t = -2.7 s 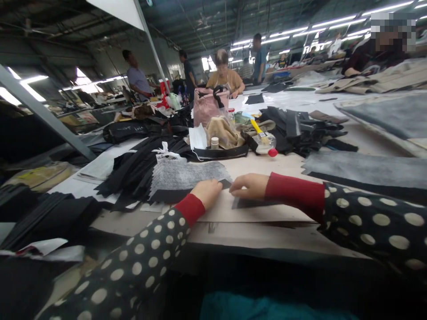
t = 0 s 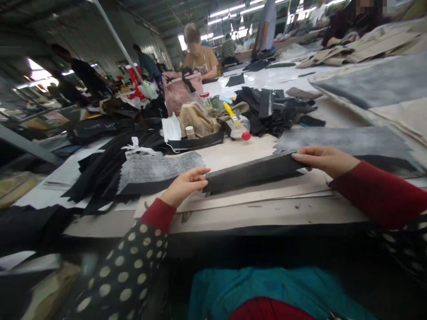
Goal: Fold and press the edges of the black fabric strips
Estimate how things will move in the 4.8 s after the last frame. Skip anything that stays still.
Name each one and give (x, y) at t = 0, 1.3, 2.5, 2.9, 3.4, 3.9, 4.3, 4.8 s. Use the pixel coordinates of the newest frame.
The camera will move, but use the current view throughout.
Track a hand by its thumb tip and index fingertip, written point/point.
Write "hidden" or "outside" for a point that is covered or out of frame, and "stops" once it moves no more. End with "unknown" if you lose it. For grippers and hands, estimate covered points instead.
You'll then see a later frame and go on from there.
black fabric strip with wide grey interfacing edge: (250, 184) (250, 184) (250, 184) (250, 184) (250, 184) (250, 184) (250, 184) (264, 167)
black fabric strip with grey backing: (251, 172) (248, 179) (247, 178) (248, 178) (253, 177) (258, 175) (238, 180) (248, 179)
left hand: (207, 183)/(210, 171) (212, 188)/(214, 177) (213, 187)/(215, 175) (212, 188)/(219, 184) (230, 178)/(233, 180) (247, 184)/(253, 184) (275, 180)/(279, 184) (296, 185)/(304, 184)
right hand: (291, 156)/(298, 165) (284, 166)/(295, 170) (285, 168)/(294, 169) (288, 169)/(282, 169) (284, 169)/(276, 166) (283, 183)/(279, 172) (312, 173)/(300, 168) (306, 170)/(298, 172)

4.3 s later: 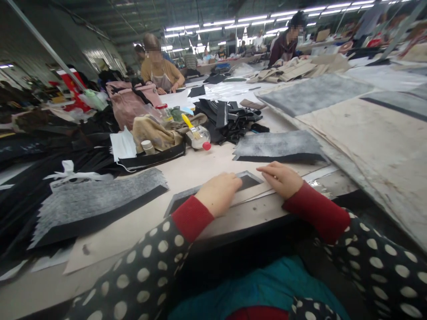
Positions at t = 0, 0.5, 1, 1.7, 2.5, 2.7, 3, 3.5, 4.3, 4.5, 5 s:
black fabric strip with wide grey interfacing edge: (199, 190) (210, 186) (210, 186) (210, 187) (209, 187) (209, 187) (208, 187) (206, 188) stops
black fabric strip with grey backing: (197, 196) (208, 193) (209, 193) (209, 194) (208, 193) (208, 194) (207, 194) (206, 195) stops
left hand: (233, 189)/(238, 191) (252, 188)/(259, 186) (252, 188)/(258, 184) (249, 186)/(255, 182) (253, 188)/(259, 182) (253, 188)/(259, 183) (248, 184)/(254, 182) (246, 183)/(250, 176) (243, 181)/(239, 170) (243, 181)/(239, 172) (243, 182)/(239, 174)
right hand: (262, 175)/(254, 172) (259, 173)/(254, 175) (258, 178)/(261, 181) (262, 182)/(259, 183) (264, 179)/(255, 178) (261, 181)/(250, 178) (259, 182)/(250, 181) (259, 183)/(250, 180) (252, 179)/(244, 175) (250, 178)/(242, 175) (246, 178)/(249, 174)

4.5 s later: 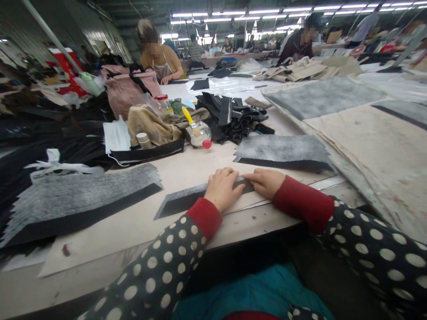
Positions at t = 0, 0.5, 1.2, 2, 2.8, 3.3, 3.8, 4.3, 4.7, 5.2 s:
black fabric strip with wide grey interfacing edge: (201, 190) (202, 189) (207, 188) (207, 190) (204, 189) (235, 185) (234, 189) (229, 188) (223, 190) (222, 191)
black fabric strip with grey backing: (200, 196) (200, 195) (205, 194) (205, 194) (202, 193) (235, 190) (234, 192) (229, 192) (223, 193) (222, 194)
left hand: (244, 186)/(241, 175) (244, 186)/(240, 177) (242, 180)/(243, 178) (239, 178)/(245, 177) (238, 182)/(246, 182) (232, 179)/(237, 177) (233, 179)/(239, 180) (223, 182)/(231, 182) (213, 183)/(219, 180) (209, 186)/(218, 186)
right hand: (252, 183)/(243, 178) (248, 182)/(251, 178) (254, 178)/(249, 177) (260, 174)/(253, 176) (254, 182)/(247, 182) (250, 180)/(250, 178) (244, 185)/(244, 185) (240, 185)/(235, 182) (231, 186)/(235, 185) (228, 189)/(226, 190)

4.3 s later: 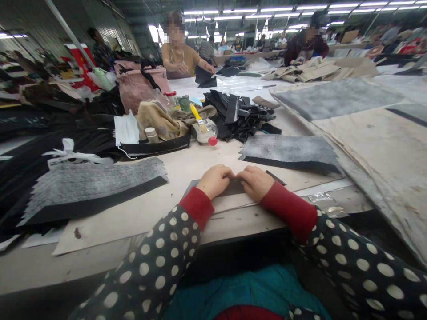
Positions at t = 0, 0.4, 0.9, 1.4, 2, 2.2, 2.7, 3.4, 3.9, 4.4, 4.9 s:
black fabric strip with wide grey interfacing edge: (233, 186) (228, 186) (226, 188) (219, 189) (214, 192) (211, 192) (225, 188) (248, 223) (246, 220) (247, 222) (249, 224)
black fabric strip with grey backing: (233, 189) (227, 190) (226, 190) (219, 192) (214, 194) (211, 195) (225, 191) (246, 225) (245, 222) (245, 224) (247, 226)
left hand: (228, 179)/(235, 180) (218, 179)/(223, 177) (214, 182)/(222, 183) (201, 186)/(209, 183) (195, 188)/(204, 183) (195, 188)/(206, 186) (199, 191)/(205, 190) (209, 180)/(212, 162) (205, 179)/(209, 164) (200, 177)/(207, 175) (201, 179)/(208, 179)
right hand: (244, 183)/(239, 180) (236, 183)/(239, 183) (232, 186)/(230, 187) (226, 187)/(215, 183) (217, 187)/(209, 187) (214, 189)/(208, 190) (241, 186)/(232, 184) (231, 189)/(224, 179) (218, 178)/(208, 170) (217, 176)/(210, 174) (217, 178)/(213, 179)

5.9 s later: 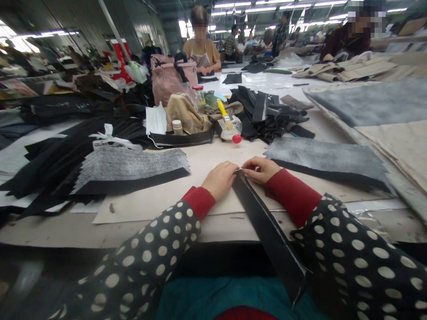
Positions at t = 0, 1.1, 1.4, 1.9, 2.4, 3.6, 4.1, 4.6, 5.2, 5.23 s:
black fabric strip with wide grey interfacing edge: (269, 228) (270, 230) (269, 230) (270, 219) (270, 222) (271, 224) (262, 216) (253, 208) (231, 179) (231, 176)
black fabric strip with grey backing: (267, 229) (268, 232) (267, 232) (268, 221) (268, 224) (269, 226) (259, 217) (251, 209) (229, 180) (229, 177)
left hand: (235, 176)/(240, 171) (241, 179)/(241, 176) (240, 178)/(242, 173) (237, 172)/(238, 175) (241, 173)/(241, 175) (241, 169)/(239, 175) (234, 165)/(230, 171) (236, 167)/(227, 173) (193, 137)/(194, 144) (192, 136)/(194, 143)
right hand: (245, 172)/(243, 170) (250, 171)/(244, 171) (246, 180)/(248, 179) (244, 175)/(244, 179) (245, 174)/(243, 180) (239, 177)/(245, 182) (241, 169)/(246, 176) (235, 170)/(240, 177) (244, 199)/(235, 184) (246, 194)/(237, 178)

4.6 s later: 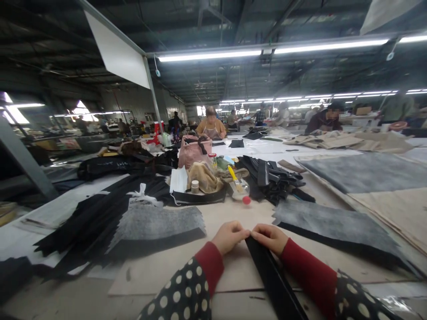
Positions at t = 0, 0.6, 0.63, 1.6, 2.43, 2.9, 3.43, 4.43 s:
black fabric strip with wide grey interfacing edge: (274, 283) (247, 244) (247, 240) (211, 198) stops
black fabric strip with grey backing: (272, 284) (246, 245) (246, 242) (211, 199) stops
crumpled beige cloth: (202, 177) (202, 177) (202, 177) (202, 177) (206, 178) (208, 179) (206, 174) (208, 167)
left hand: (251, 232)/(243, 236) (215, 201)/(214, 206) (214, 201)/(214, 205) (229, 213)/(231, 209) (200, 186)/(197, 181) (210, 188)/(207, 183) (211, 176)/(210, 177) (206, 165)/(201, 159)
right hand: (251, 234)/(256, 242) (264, 270)/(252, 250) (265, 263)/(253, 244) (241, 216)/(237, 206) (243, 223)/(233, 220) (242, 222)/(233, 221) (243, 223)/(234, 222) (242, 227)/(232, 226)

